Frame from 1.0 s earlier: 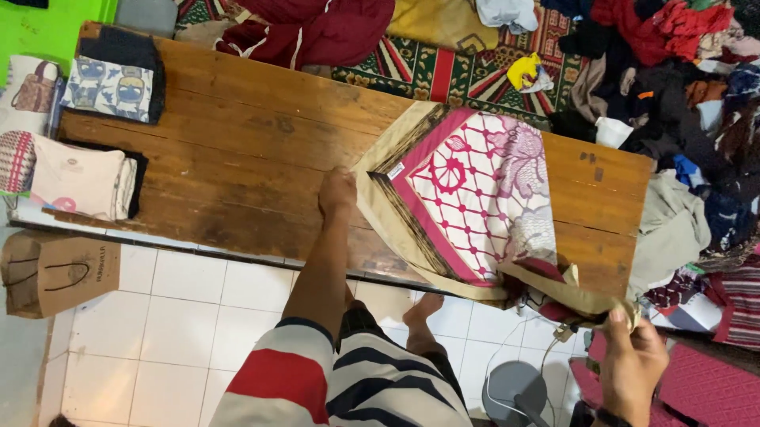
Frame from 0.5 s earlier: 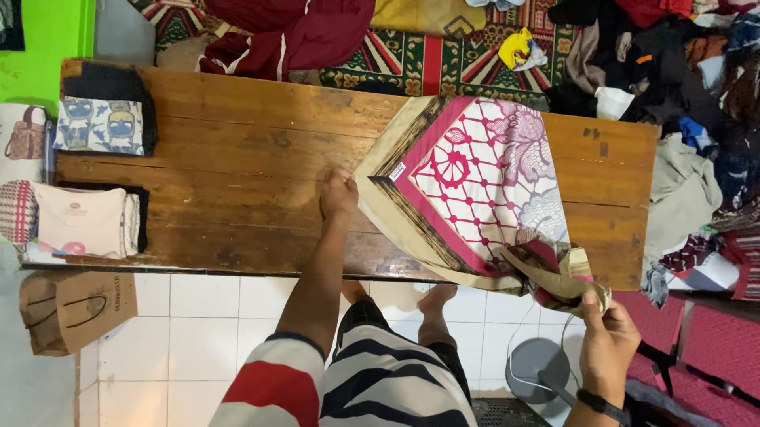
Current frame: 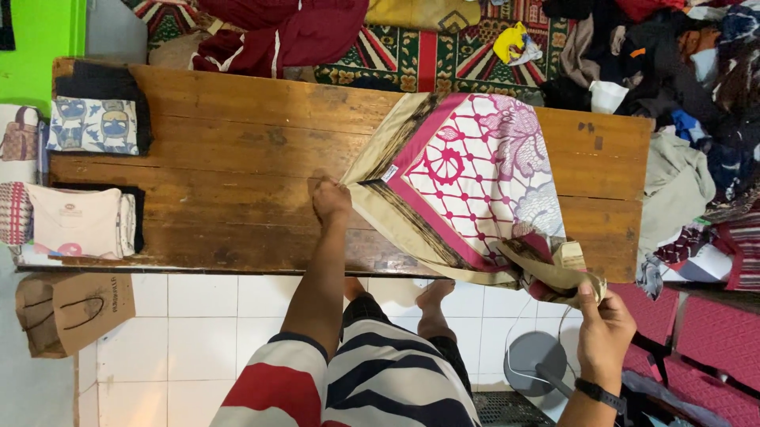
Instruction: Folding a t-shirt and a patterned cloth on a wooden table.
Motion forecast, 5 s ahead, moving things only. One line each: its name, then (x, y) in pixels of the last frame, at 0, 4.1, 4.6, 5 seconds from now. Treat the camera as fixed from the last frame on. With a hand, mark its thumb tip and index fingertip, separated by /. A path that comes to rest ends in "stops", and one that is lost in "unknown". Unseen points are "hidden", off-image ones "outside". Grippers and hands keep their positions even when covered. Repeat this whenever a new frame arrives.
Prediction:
pink and white floral scarf with beige border: (465, 187) (493, 304) (457, 245) (397, 254)
left hand: (344, 187)/(337, 186) outside outside outside
right hand: (586, 289)/(585, 286) outside unknown

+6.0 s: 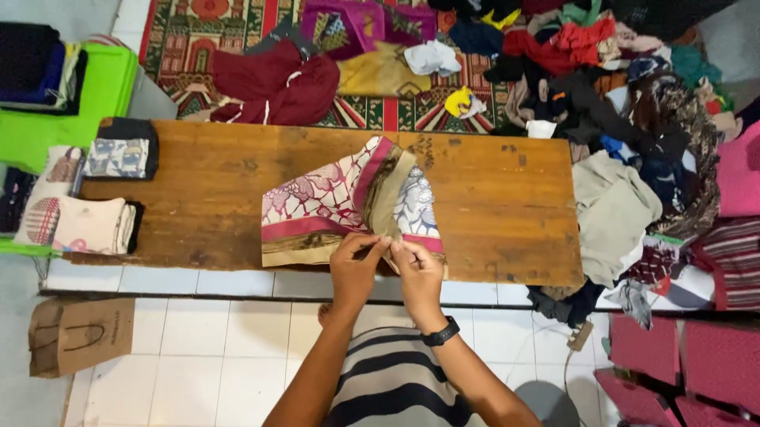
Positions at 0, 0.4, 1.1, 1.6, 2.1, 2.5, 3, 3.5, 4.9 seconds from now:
pink and white floral scarf with beige border: (354, 202) (355, 208) (357, 208) (362, 208) (366, 204) (364, 206) (366, 209) (374, 234) (291, 254)
left hand: (385, 242)/(380, 238) (385, 244)/(386, 239) (385, 241)/(383, 236) (387, 243)/(384, 238) (386, 248)/(385, 236) (382, 242)/(383, 237) (389, 259)/(390, 250) (346, 231)/(345, 229) (144, 252)/(149, 250)
right hand: (397, 248)/(394, 243) (394, 249)/(388, 246) (390, 252)/(393, 240) (393, 249)/(396, 239) (393, 247)/(393, 234) (396, 256)/(393, 244) (396, 256)/(402, 247) (404, 248)/(404, 212) (431, 187)/(435, 184)

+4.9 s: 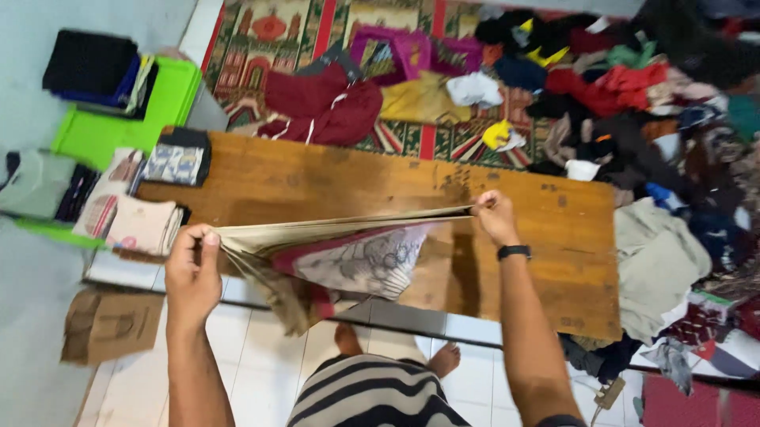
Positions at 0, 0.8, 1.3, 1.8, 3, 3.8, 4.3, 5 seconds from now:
pink and white floral scarf with beige border: (338, 255) (343, 179) (354, 183) (404, 175) (407, 164) (408, 257) (404, 265) (372, 185)
left hand: (217, 236)/(220, 235) (180, 97)/(185, 96) (173, 68)/(182, 69) (233, 69)/(241, 72) (250, 207)/(258, 208) (313, 286)/(314, 292) (312, 259)/(314, 265) (230, 132)/(240, 133)
right hand: (475, 205)/(480, 202) (514, 187)/(504, 183) (547, 181)/(548, 182) (614, 153)/(621, 152) (587, 220)/(591, 218) (504, 313)/(507, 311) (500, 287)/(502, 284) (560, 175)/(562, 173)

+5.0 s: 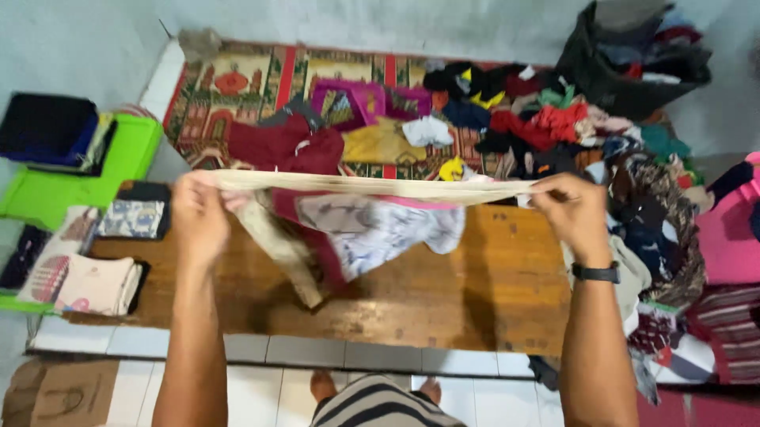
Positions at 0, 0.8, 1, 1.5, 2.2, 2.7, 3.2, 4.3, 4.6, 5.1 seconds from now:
pink and white floral scarf with beige border: (356, 219) (373, 197) (372, 197) (382, 198) (388, 223) (357, 216) (343, 220) (332, 197) (359, 188) (380, 172)
left hand: (209, 178)/(220, 178) (191, 122)/(199, 124) (179, 119)/(186, 120) (206, 114)/(172, 100) (399, 156)/(400, 153) (383, 138)/(376, 133) (344, 131)/(338, 128) (195, 113)/(194, 112) (216, 117)/(215, 115) (248, 124)/(247, 119)
right hand: (532, 196)/(533, 194) (554, 154)/(557, 131) (546, 149)/(547, 143) (522, 134)/(519, 132) (406, 246)/(424, 210) (387, 259)/(372, 268) (386, 261)/(367, 261) (487, 171)/(488, 151) (510, 133)/(512, 121) (548, 144)/(552, 128)

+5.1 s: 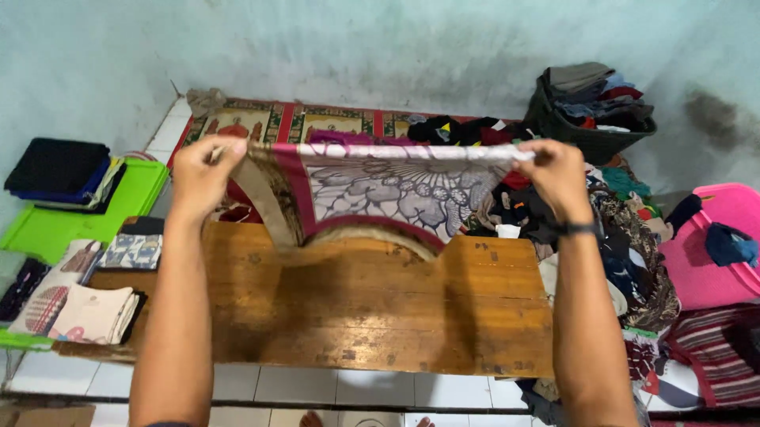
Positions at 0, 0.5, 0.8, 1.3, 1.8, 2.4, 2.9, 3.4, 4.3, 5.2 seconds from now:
pink and white floral scarf with beige border: (362, 193) (374, 288) (375, 317) (388, 343) (377, 338) (347, 266) (383, 197) (382, 285) (386, 302) (385, 301)
left hand: (242, 152)/(242, 148) (281, 375)/(281, 367) (292, 409)/(292, 403) (285, 397)/(289, 390) (236, 344)/(241, 332) (225, 213)/(222, 207) (235, 206)/(238, 197) (288, 362)/(292, 350) (289, 364)/(293, 353) (285, 356)/(288, 345)
right hand: (516, 165)/(518, 151) (499, 335)/(494, 327) (495, 376)/(491, 369) (513, 382)/(511, 373) (511, 304)/(512, 296) (494, 201)/(494, 201) (534, 179)/(534, 176) (505, 328)/(502, 324) (519, 337)/(518, 333) (491, 310)/(493, 305)

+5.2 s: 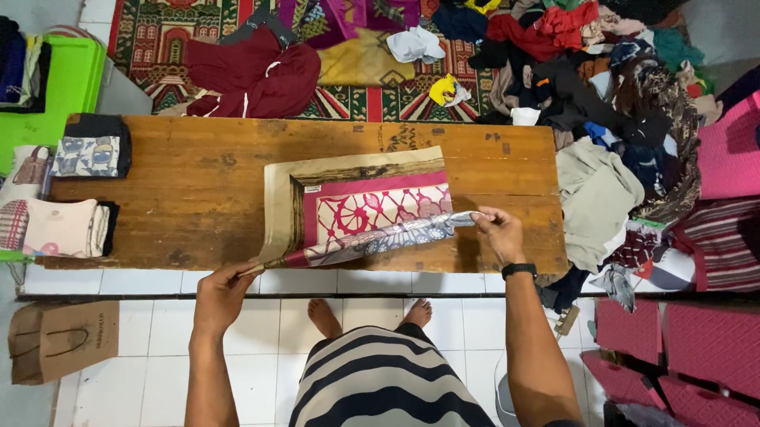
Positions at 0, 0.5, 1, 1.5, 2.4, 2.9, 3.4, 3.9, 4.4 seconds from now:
pink and white floral scarf with beige border: (362, 211) (362, 209) (359, 208) (361, 192) (376, 108) (373, 190) (377, 231) (374, 223) (415, 243)
left hand: (255, 274)/(257, 262) (252, 270)/(255, 258) (227, 255)/(232, 241) (179, 189)/(189, 178) (176, 136)/(179, 120) (279, 279)/(280, 271) (261, 280)/(264, 270) (182, 222)/(186, 211) (77, 247)/(89, 237)
right hand: (476, 215)/(477, 210) (480, 221)/(481, 214) (495, 230)/(492, 219) (562, 159)/(559, 154) (583, 77)/(576, 74) (510, 224)/(506, 224) (526, 227)/(521, 227) (582, 179)/(579, 175) (716, 182)/(702, 182)

